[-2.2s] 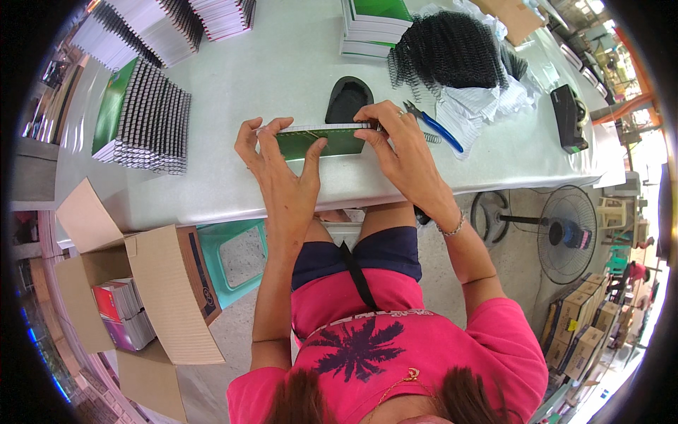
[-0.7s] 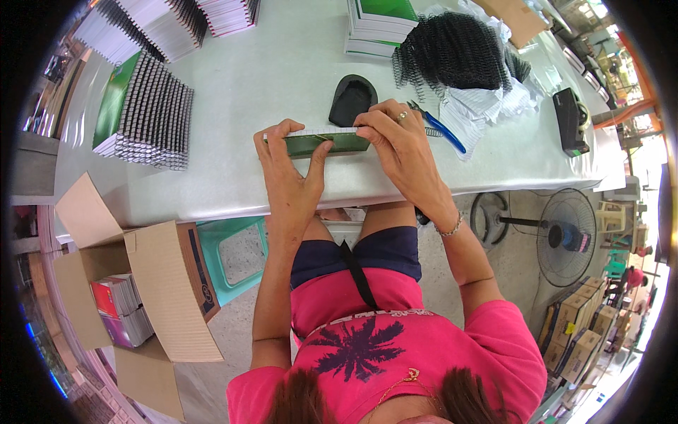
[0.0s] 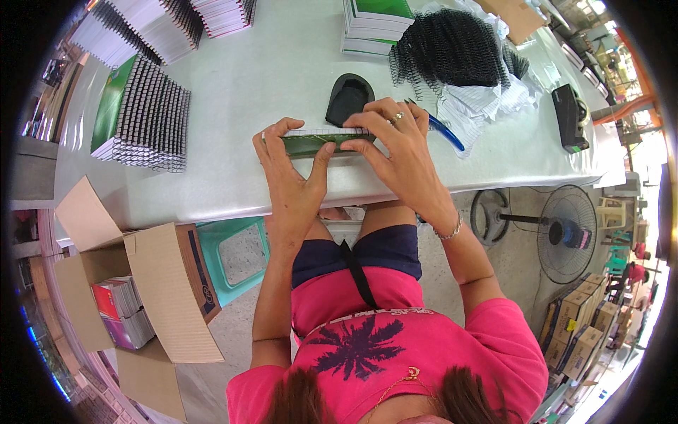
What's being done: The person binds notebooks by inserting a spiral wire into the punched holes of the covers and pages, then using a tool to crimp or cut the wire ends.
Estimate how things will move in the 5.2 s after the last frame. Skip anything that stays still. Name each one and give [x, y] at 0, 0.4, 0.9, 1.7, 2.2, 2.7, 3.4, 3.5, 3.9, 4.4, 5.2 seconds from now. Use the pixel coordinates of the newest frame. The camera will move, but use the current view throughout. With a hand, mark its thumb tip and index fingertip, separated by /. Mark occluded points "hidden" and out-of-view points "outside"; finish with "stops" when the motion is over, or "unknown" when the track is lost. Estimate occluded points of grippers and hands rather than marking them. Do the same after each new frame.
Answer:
green notebook: [325, 143] [324, 142] [322, 144] [316, 156] [316, 160] [308, 160] [307, 157] [306, 162] [319, 146] [326, 144] [331, 134]
black spiral wire: [400, 132] [396, 129] [393, 131] [393, 168] [369, 172] [367, 172] [339, 163] [342, 168] [337, 133] [342, 126] [339, 117]
black rubber pad: [349, 99] [349, 99] [349, 99] [350, 102] [368, 140] [363, 145] [342, 130] [345, 147] [357, 104] stops
blue-handled wire cutters: [436, 125] [436, 125] [436, 125] [436, 125] [436, 125] [436, 125] [436, 125] [436, 125] [436, 125] [442, 123] [318, 207]
left hand: [332, 145]/[296, 122] [329, 146]/[297, 122] [327, 149]/[297, 124] [322, 161]/[293, 136] [325, 162]/[293, 135] [329, 166]/[274, 114] [330, 172]/[288, 118] [333, 173]/[290, 119] [322, 148]/[287, 122] [303, 139]/[296, 128] [295, 159]/[298, 137]
right hand: [350, 143]/[353, 125] [353, 138]/[354, 126] [349, 140]/[351, 126] [352, 139]/[358, 111] [370, 161]/[374, 143] [371, 169]/[369, 141] [362, 181]/[353, 145] [372, 187]/[353, 153] [386, 121]/[393, 95] [427, 134]/[446, 105] [323, 202]/[309, 172]

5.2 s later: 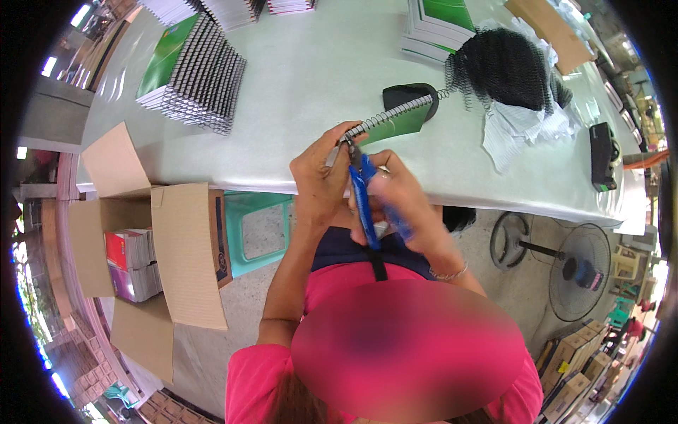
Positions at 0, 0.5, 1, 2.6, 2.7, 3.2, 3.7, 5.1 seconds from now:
green notebook: [392, 123] [247, 39] [170, 48] stops
green notebook: [447, 12] [447, 12] [447, 12] outside outside [407, 125] [371, 138] [383, 142]
black spiral wire: [395, 111] [253, 57] [151, 45] hidden hidden hidden hidden hidden
blue-handled wire cutters: [368, 189] [473, 128] [478, 136] stops
left hand: [345, 143]/[352, 122] [202, 59]/[188, 52] [140, 70]/[140, 79] [358, 30]/outside [381, 26]/outside [368, 121]/[381, 106] [347, 138]/[361, 123] [411, 151]/[370, 128]
right hand: [370, 187]/[360, 157] [461, 144]/[471, 119] [477, 122]/[480, 109] [455, 11]/[467, 5] [449, 19]/[456, 4] [409, 121]/[411, 96] [535, 73]/[542, 71] [565, 100]/[562, 97]

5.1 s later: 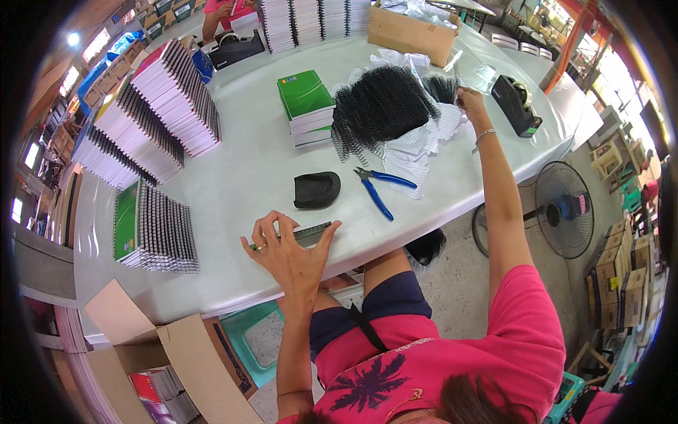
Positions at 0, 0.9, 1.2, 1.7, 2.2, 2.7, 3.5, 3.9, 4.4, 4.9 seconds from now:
black spiral wire: [459, 85] [381, 175] [359, 198] [353, 203] [354, 205] [355, 202] [362, 201] [360, 199] [354, 207] [354, 227]
left hand: [334, 227]/[294, 227] [330, 224]/[304, 222] [329, 221]/[304, 220] [333, 223]/[306, 217] [334, 223]/[306, 217] [333, 223]/[306, 216] [329, 219]/[304, 214] [318, 221]/[297, 211] [311, 227]/[283, 222] [304, 237]/[271, 228]
right hand: [454, 87]/[452, 86] [373, 158]/[356, 155] [353, 201]/[340, 196] [347, 214]/[333, 203] [348, 215]/[334, 202] [346, 215]/[336, 202] [342, 212]/[334, 204] [330, 211]/[328, 204] [320, 194]/[316, 184] [332, 203]/[324, 190]

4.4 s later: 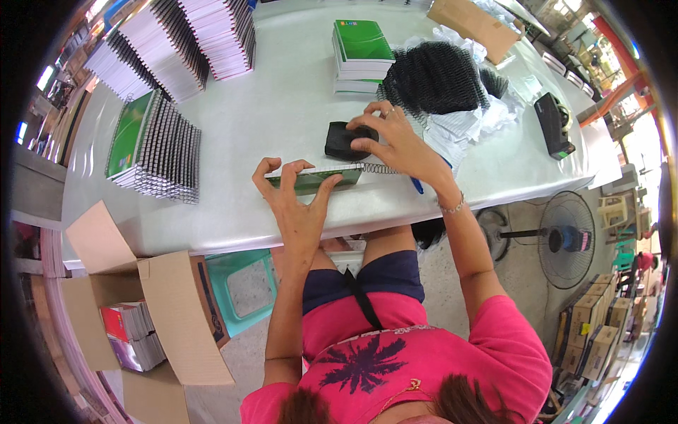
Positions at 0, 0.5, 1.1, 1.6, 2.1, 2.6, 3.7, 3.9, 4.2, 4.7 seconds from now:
black spiral wire: [388, 170] [382, 191] [387, 188] [378, 188] [381, 189] [384, 189] [373, 193] [370, 193] [363, 194] [343, 189]
black rubber pad: [351, 141] [344, 137] [375, 156] [366, 164] [374, 176] [364, 168] [344, 170] [342, 176] [339, 178] [334, 169]
left hand: [336, 179]/[307, 166] [325, 188]/[293, 170] [329, 189]/[286, 169] [328, 190]/[289, 170] [324, 188]/[284, 168] [326, 191]/[289, 171] [330, 195]/[275, 158] stops
right hand: [355, 146]/[352, 135] [360, 159]/[356, 144] [401, 167]/[379, 166] [377, 174]/[370, 167] [392, 176]/[374, 171] [369, 176]/[366, 172] [365, 170]/[364, 174] [367, 177]/[363, 177] [358, 186]/[358, 178] [345, 172]/[346, 173]

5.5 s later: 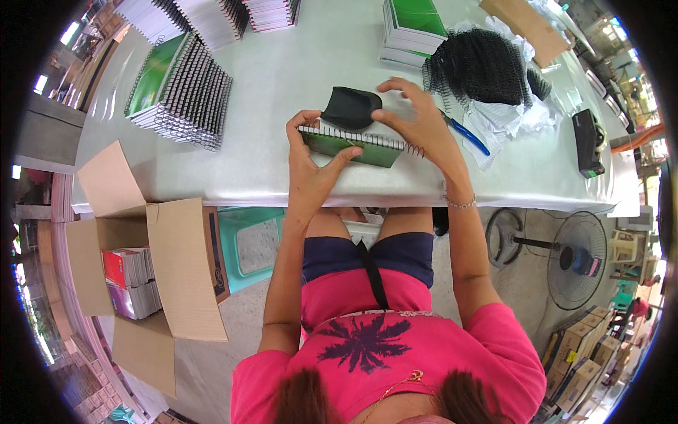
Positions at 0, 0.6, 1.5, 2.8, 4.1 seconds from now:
green notebook: [352, 146] [358, 139] [367, 131] [150, 86] [153, 75]
black spiral wire: [363, 139] [369, 124] [367, 116] hidden hidden
black rubber pad: [352, 108] [345, 123] stops
blue-handled wire cutters: [459, 129] [471, 130] [350, 193] [428, 127] [439, 128]
left hand: [358, 150]/[314, 112] [329, 137]/[326, 125] [323, 151]/[328, 132] [185, 29]/[198, 29] [215, 32]/[206, 6]
right hand: [376, 117]/[386, 95] [442, 143]/[467, 118] [354, 173]/[338, 173] [428, 135]/[432, 114] [423, 14]/[433, 23]

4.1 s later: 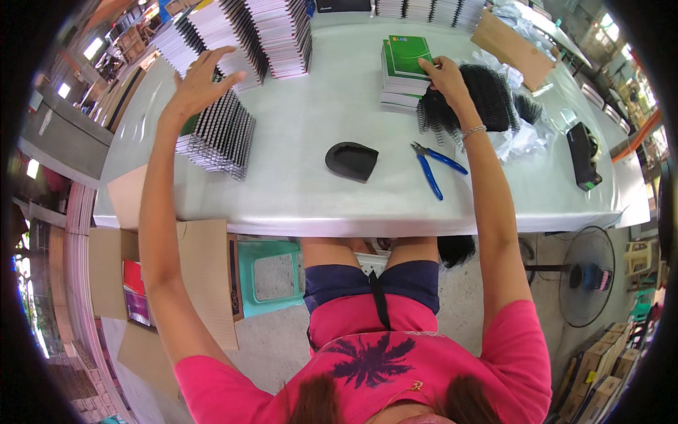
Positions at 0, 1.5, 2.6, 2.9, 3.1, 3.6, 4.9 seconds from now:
green notebook: [410, 55] [333, 183] stops
black spiral wire: hidden [549, 117] [516, 120] [411, 157] [393, 174] [401, 175] [405, 184]
left hand: [242, 79]/[233, 54] [327, 189]/[334, 176] [373, 191]/[339, 177] [371, 186]/[340, 177] [368, 185]/[342, 176] [367, 187]/[341, 178] [351, 188]/[319, 173]
right hand: [416, 58]/[427, 65] [542, 112]/[544, 112] [526, 117]/[518, 97] [414, 163]/[401, 147] [390, 180]/[378, 169] [386, 180]/[375, 171] [385, 167]/[366, 148]

